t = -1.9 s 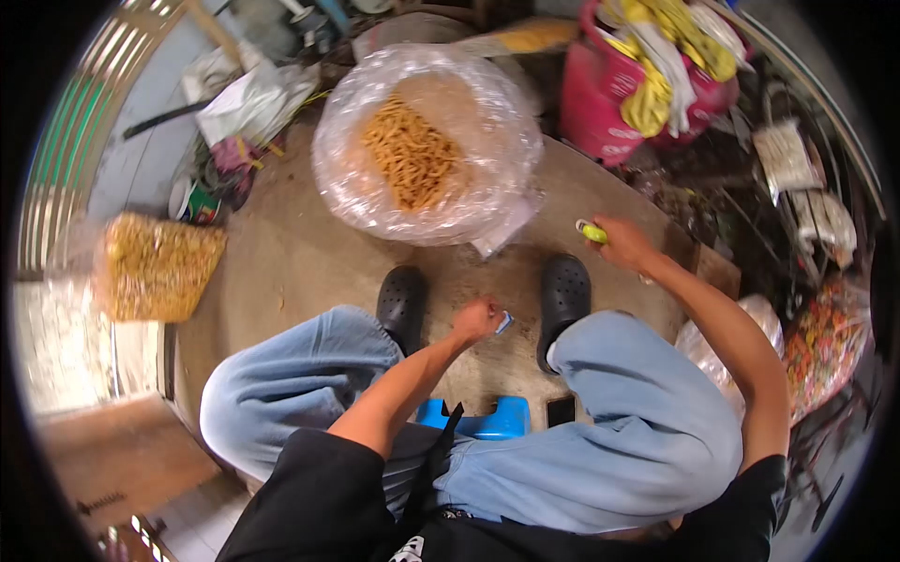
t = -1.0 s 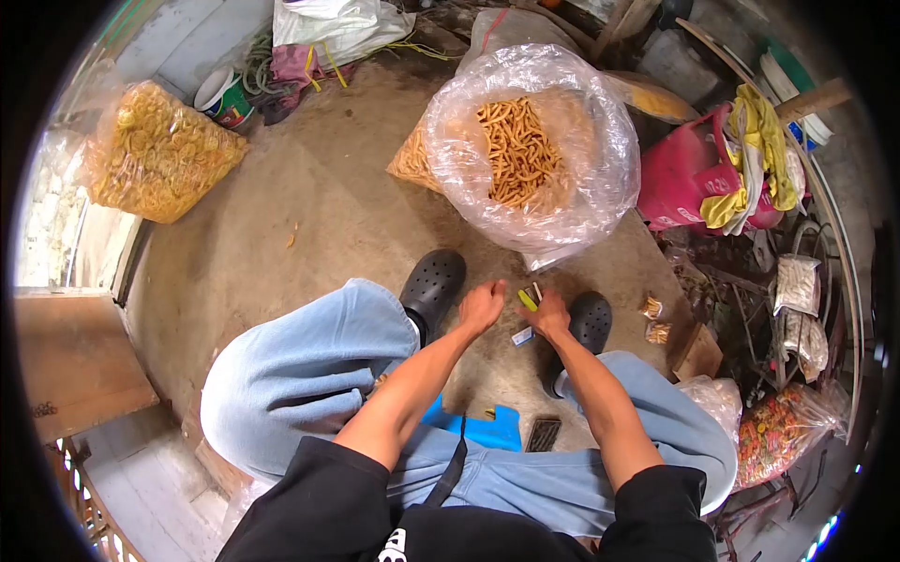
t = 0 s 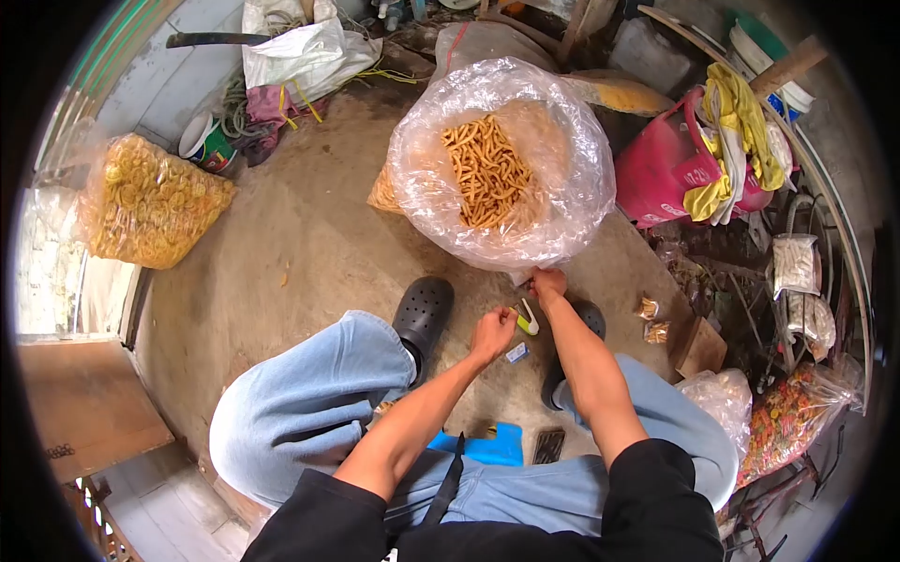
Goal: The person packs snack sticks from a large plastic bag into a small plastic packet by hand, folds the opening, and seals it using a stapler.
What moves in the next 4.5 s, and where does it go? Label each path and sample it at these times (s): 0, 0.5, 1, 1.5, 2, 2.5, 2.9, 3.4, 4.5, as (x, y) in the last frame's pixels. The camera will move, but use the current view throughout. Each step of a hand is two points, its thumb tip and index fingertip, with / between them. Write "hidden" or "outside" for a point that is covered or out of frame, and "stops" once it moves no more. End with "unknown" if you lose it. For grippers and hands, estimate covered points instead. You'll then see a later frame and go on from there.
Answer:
small clear plastic packet: (526, 275) (548, 278) (551, 302) (542, 277) (526, 277) (527, 280) (520, 283) (505, 284) (518, 285)
left hand: (515, 312)/(507, 316) (521, 309)/(516, 313) (556, 289)/(549, 279) (545, 266)/(540, 257) (524, 267)/(512, 257) (531, 270)/(508, 274) (524, 282)/(498, 273) (523, 287)/(520, 253) (542, 306)/(524, 291)
right hand: (532, 267)/(537, 271) (559, 281)/(555, 278) (553, 309)/(552, 313) (557, 262)/(562, 242) (541, 264)/(551, 259) (546, 258)/(552, 249) (531, 273)/(534, 258) (504, 284)/(504, 279) (501, 223)/(504, 219)

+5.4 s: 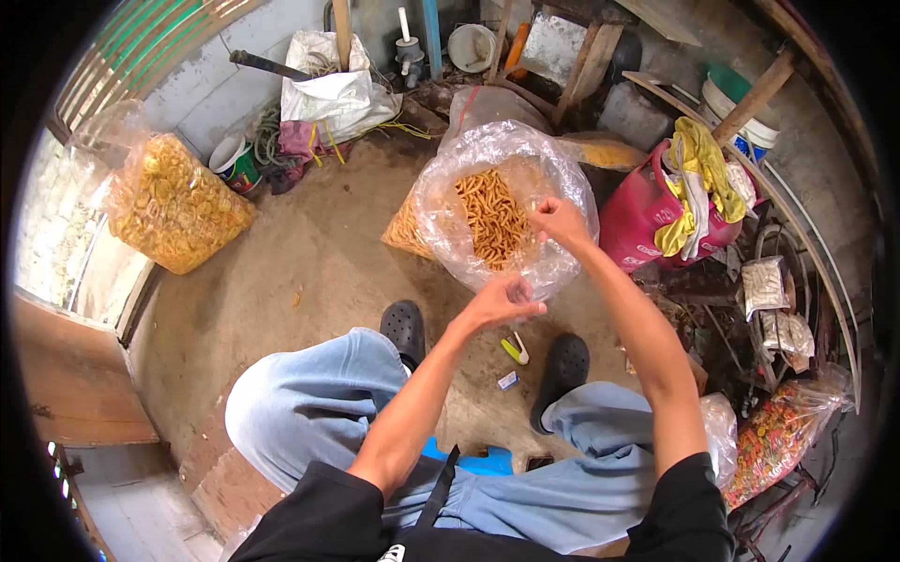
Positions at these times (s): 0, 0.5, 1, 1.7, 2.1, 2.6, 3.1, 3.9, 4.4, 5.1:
pinch of snack sticks: hidden hidden hidden (528, 253) (523, 269) (522, 273) hidden hidden hidden hidden
left hand: (543, 308)/(527, 302) (538, 310)/(522, 302) (540, 310)/(525, 303) (542, 298)/(527, 290) (538, 299)/(530, 287) (537, 300)/(530, 291) (544, 302)/(543, 288) (532, 274)/(540, 281) (537, 307)/(540, 293) (526, 307)/(519, 306)
right hand: (530, 217)/(535, 219) (502, 244)/(495, 238) (506, 246)/(509, 245) (540, 250)/(531, 245) (535, 266)/(529, 258) (536, 271)/(528, 262) (539, 277)/(522, 268) (532, 282)/(531, 274) (529, 286)/(528, 280) (509, 242)/(503, 240)

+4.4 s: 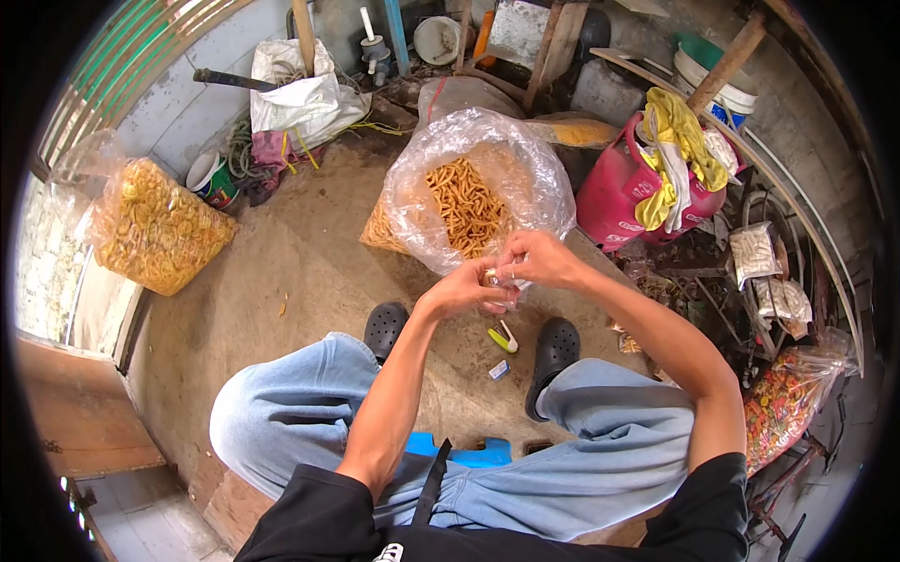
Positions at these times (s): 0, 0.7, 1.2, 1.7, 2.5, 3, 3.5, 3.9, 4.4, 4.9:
small clear plastic packet: (499, 282) (486, 291) (483, 296) (479, 286) (483, 273) (487, 278) (488, 285) (492, 294) (490, 290) (485, 284)
pinch of snack sticks: hidden hidden hidden (482, 204) (489, 230) (496, 256) hidden hidden hidden hidden
left hand: (514, 294)/(517, 278) (504, 294)/(498, 294) (499, 300)/(495, 299) (505, 288)/(487, 287) (510, 285)/(488, 281) (509, 288)/(490, 288) (507, 269)/(501, 286) (509, 297)/(511, 291) (508, 296)/(499, 293) (507, 291)/(497, 286)
right hand: (503, 272)/(502, 267) (485, 230)/(478, 228) (479, 255)/(473, 248) (484, 214)/(486, 213) (494, 245)/(491, 241) (509, 255)/(498, 242) (500, 256)/(500, 249) (502, 288)/(499, 288) (489, 220)/(487, 218) (467, 219)/(474, 219)

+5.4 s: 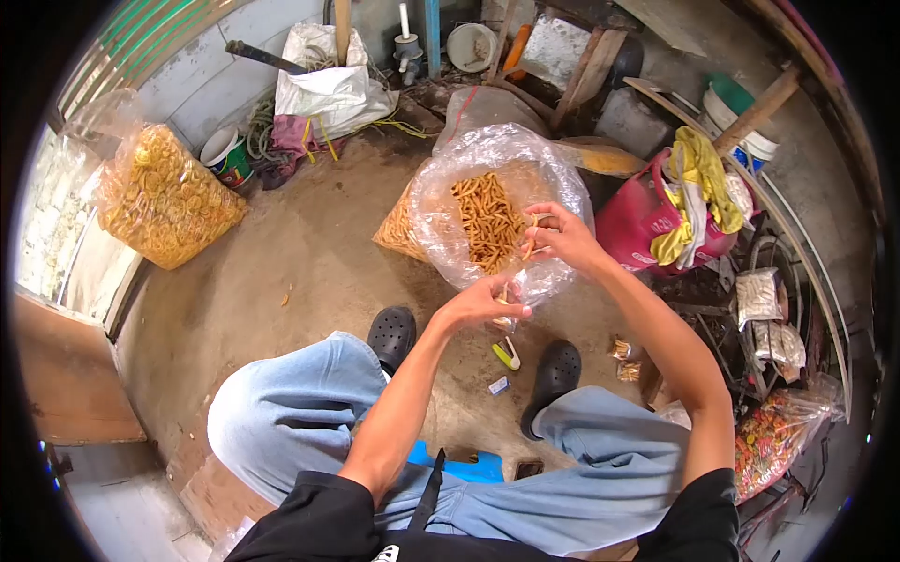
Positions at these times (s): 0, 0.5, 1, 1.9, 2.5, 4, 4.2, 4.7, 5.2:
pinch of snack sticks: (530, 239) (527, 297) hidden hidden hidden hidden hidden hidden hidden
left hand: (527, 314)/(518, 300) (539, 325)/(534, 316) (524, 277)/(534, 299) (520, 258)/(514, 276) (530, 306)/(530, 302) (523, 326)/(523, 325) (522, 321)/(523, 318) (524, 317)/(523, 314) (521, 313)/(520, 311)
right hand: (531, 233)/(528, 213) (533, 288)/(529, 280) (542, 274)/(539, 269) (531, 302)/(524, 295) (540, 299)/(538, 292) (514, 281)/(509, 284) (502, 250)/(497, 246) (498, 259)/(497, 258) (484, 257)/(481, 250)

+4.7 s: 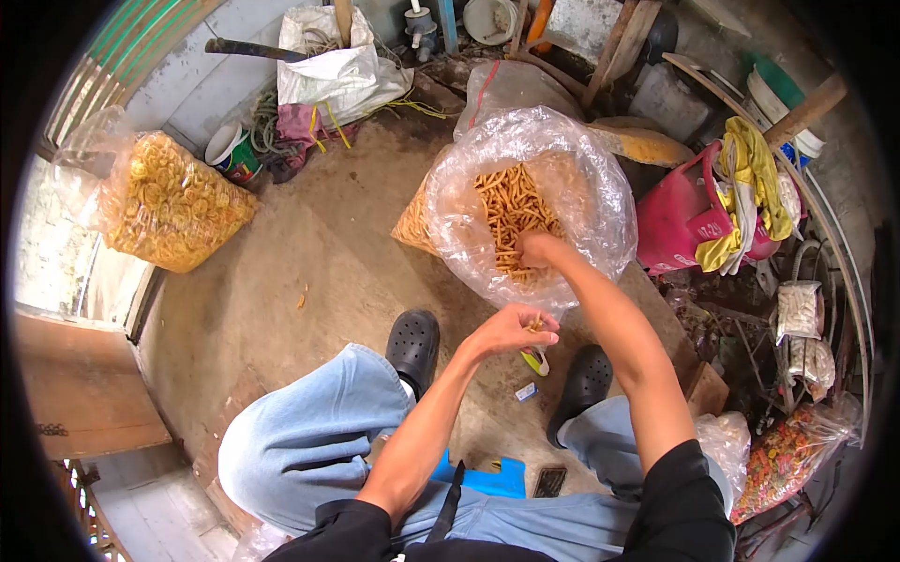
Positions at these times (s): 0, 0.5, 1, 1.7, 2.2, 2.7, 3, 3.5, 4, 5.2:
small clear plastic packet: (536, 326) (533, 323) (531, 324) (550, 352) (550, 353) (551, 350) (550, 351) (547, 345) (550, 340) (556, 346)
pinch of snack sticks: hidden hidden (534, 243) (603, 269) (608, 279) (582, 302) (588, 296) (584, 297) (580, 309) hidden
left hand: (555, 338)/(554, 331) (553, 335)/(551, 329) (551, 329)/(549, 317) (534, 307)/(573, 336) (539, 308)/(567, 347) (539, 303)/(563, 347) (531, 303)/(563, 351) (526, 294)/(561, 343) (533, 294)/(566, 322) (539, 295)/(579, 310)
right hand: (528, 259)/(526, 257) (513, 258)/(509, 249) (528, 237)/(533, 239) (599, 278)/(598, 264) (604, 288)/(604, 269) (574, 309)/(579, 292) (576, 300)/(583, 291) (577, 302)/(574, 273) (582, 311)/(575, 292) (575, 330)/(574, 315)

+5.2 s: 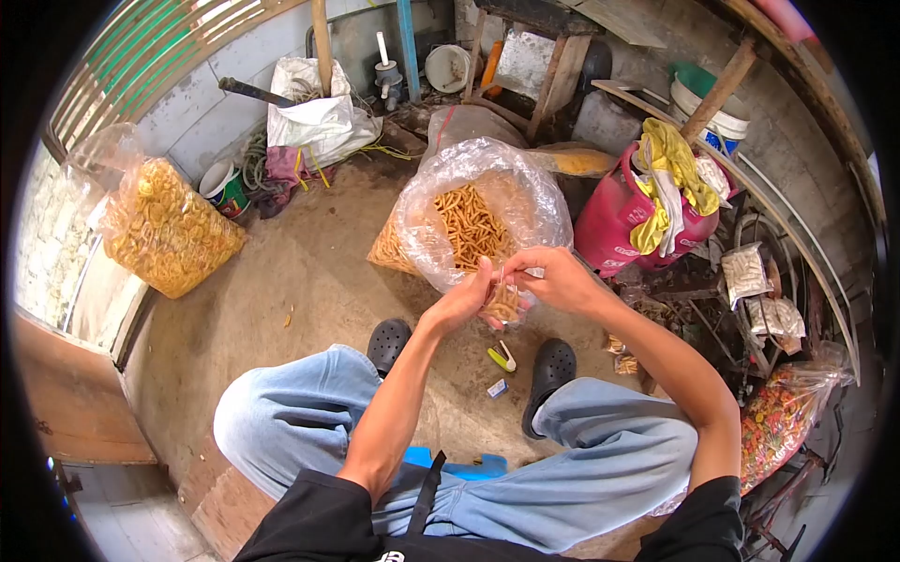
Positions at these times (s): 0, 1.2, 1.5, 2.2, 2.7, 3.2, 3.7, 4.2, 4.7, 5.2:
small clear plastic packet: (502, 299) (506, 291) (507, 293) (488, 292) (491, 288) (492, 293) (492, 293) (494, 293) (486, 287) (497, 282)
pinch of snack sticks: hidden hidden hidden hidden hidden hidden hidden hidden (492, 218) (520, 242)
left hand: (481, 254)/(521, 279) (517, 295)/(520, 288) (514, 291)/(517, 293) (503, 300)/(502, 295) (505, 297)/(505, 291) (506, 301)/(506, 293) (506, 303)/(506, 296) (507, 303)/(507, 295) (498, 287)/(500, 281) (519, 302)/(509, 285)
right hand: (512, 279)/(510, 269) (522, 274)/(523, 266) (521, 268)/(518, 259) (464, 249)/(468, 239) (467, 264)/(466, 256) (476, 254)/(467, 247) (470, 272)/(466, 266) (469, 274)/(469, 273) (493, 214)/(490, 217) (523, 244)/(518, 231)

